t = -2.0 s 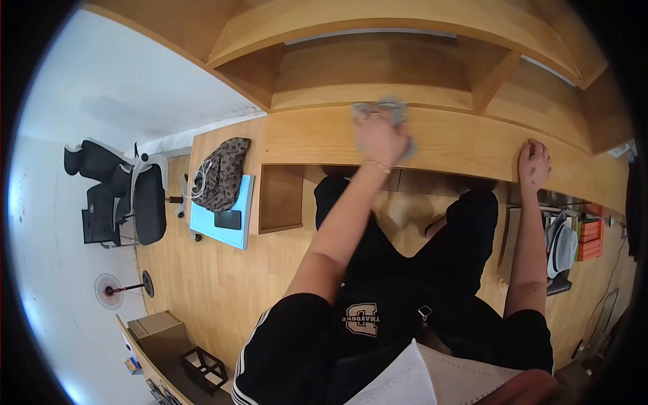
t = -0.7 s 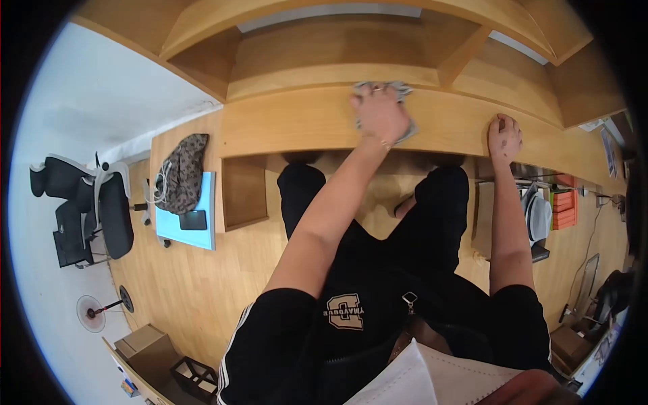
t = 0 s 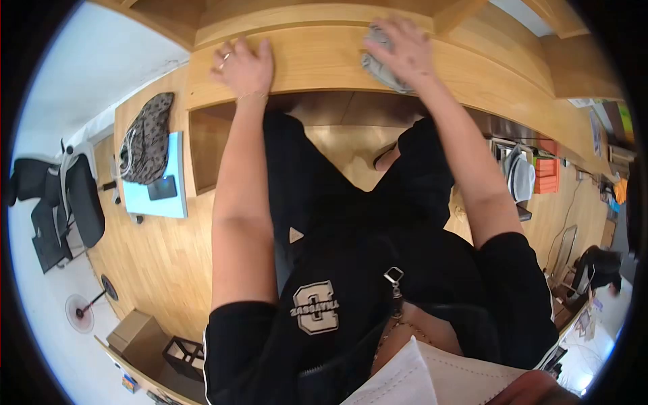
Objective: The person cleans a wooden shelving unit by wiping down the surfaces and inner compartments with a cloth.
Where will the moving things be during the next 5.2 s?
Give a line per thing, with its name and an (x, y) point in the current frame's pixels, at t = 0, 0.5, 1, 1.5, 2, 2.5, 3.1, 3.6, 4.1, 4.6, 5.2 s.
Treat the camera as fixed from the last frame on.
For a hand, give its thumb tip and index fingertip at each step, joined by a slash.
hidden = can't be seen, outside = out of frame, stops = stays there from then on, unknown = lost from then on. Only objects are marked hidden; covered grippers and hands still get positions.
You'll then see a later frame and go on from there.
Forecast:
gray cleaning cloth: (386, 59) (420, 59) (494, 83) (506, 85) (537, 100) (551, 117) (511, 102) (412, 67) (424, 83) (494, 89) (421, 66)
left hand: (265, 42)/(240, 39) (259, 47)/(237, 45) (256, 47)/(239, 46) (254, 48)/(241, 46) (255, 47)/(239, 46) (255, 50)/(242, 46) (254, 53)/(242, 47) stops
right hand: (369, 44)/(378, 25) (401, 53)/(404, 40) (482, 65)/(490, 63) (489, 80)/(500, 72) (533, 90)/(536, 88) (545, 101)/(552, 106) (493, 88)/(508, 87) (379, 75)/(394, 47) (397, 98)/(408, 62) (470, 71)/(496, 69) (396, 72)/(405, 44)

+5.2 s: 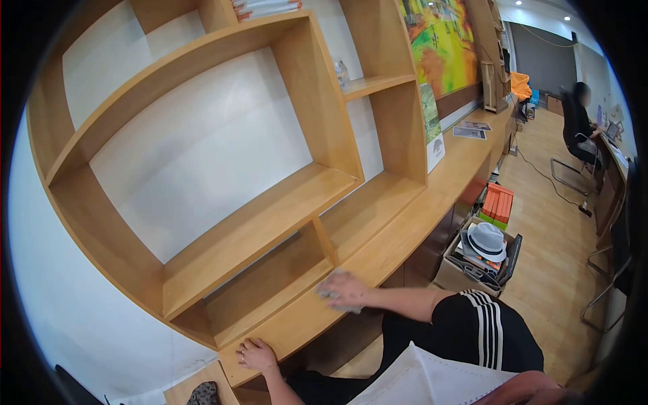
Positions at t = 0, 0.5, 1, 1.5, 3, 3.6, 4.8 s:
gray cleaning cloth: (339, 291) (391, 243) (388, 245) (381, 247) (346, 257) hidden (350, 246)
right hand: (331, 306)/(323, 288) (382, 246)/(386, 230) (382, 244)/(385, 231) (370, 253)/(375, 240) (333, 246)/(332, 236) (316, 231)/(316, 221) (346, 244)/(345, 234)

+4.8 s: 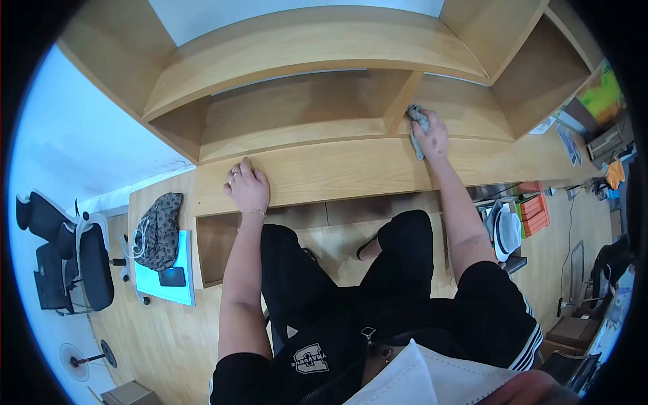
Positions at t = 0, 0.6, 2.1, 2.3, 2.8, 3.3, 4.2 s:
gray cleaning cloth: (417, 128) (354, 127) hidden hidden hidden hidden (300, 113)
left hand: (254, 171)/(245, 160) (255, 172)/(244, 162) (204, 181)/(187, 183) (208, 181)/(192, 185) (210, 178)/(194, 182) (209, 183)/(194, 185) (203, 182)/(185, 183)
right hand: (415, 123)/(422, 112) (349, 127)/(355, 101) (226, 127)/(210, 132) (199, 169)/(182, 173) (199, 178)/(180, 177) (239, 138)/(245, 127) (285, 120)/(295, 98)

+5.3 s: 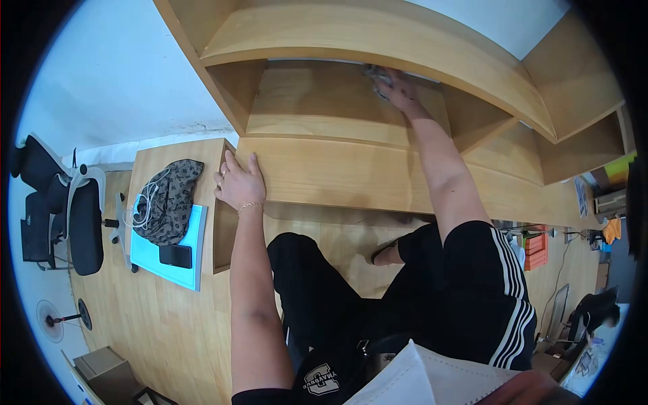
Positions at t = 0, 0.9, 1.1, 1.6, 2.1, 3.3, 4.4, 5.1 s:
gray cleaning cloth: (381, 80) (422, 120) (393, 113) (291, 110) (415, 126) (406, 169) (243, 156) (415, 166)
left hand: (253, 156)/(226, 154) (251, 158)/(224, 156) (250, 158)/(223, 157) (252, 157)/(226, 155) (250, 158)/(225, 156) (427, 193)/(425, 167) (267, 142)/(253, 141) (445, 180)/(434, 166)
right hand: (376, 81)/(381, 64) (415, 121)/(430, 105) (379, 118)/(396, 97) (277, 124)/(282, 99) (408, 129)/(418, 110) (491, 183)/(499, 177) stops

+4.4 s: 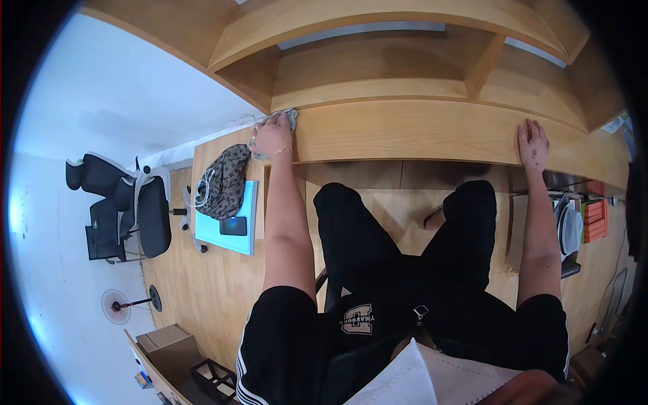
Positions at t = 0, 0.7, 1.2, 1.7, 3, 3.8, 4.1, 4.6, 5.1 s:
gray cleaning cloth: (273, 132) (438, 117) (370, 137) (282, 143) (386, 151) stops
left hand: (286, 116)/(277, 117) (461, 124)/(447, 111) (399, 143)/(388, 132) (303, 129)/(290, 128) outside outside outside outside (263, 399)/(296, 387)

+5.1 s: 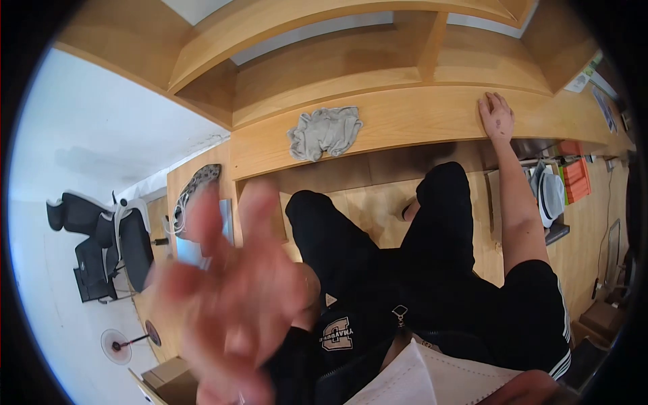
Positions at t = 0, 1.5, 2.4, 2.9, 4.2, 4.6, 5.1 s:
gray cleaning cloth: (325, 132) (407, 101) (294, 128) (416, 99) (469, 91) (491, 93) (411, 109)
left hand: (234, 395)/(250, 372) (434, 103)/(424, 94) (310, 114)/(299, 114) (439, 98)/(426, 80) (300, 124)/(287, 123) stops
right hand: (482, 101)/(490, 94) (481, 101)/(489, 93) (481, 101)/(489, 93) (482, 101)/(490, 93) (453, 97)/(454, 90) (476, 97)/(477, 89) (419, 93)/(411, 83)

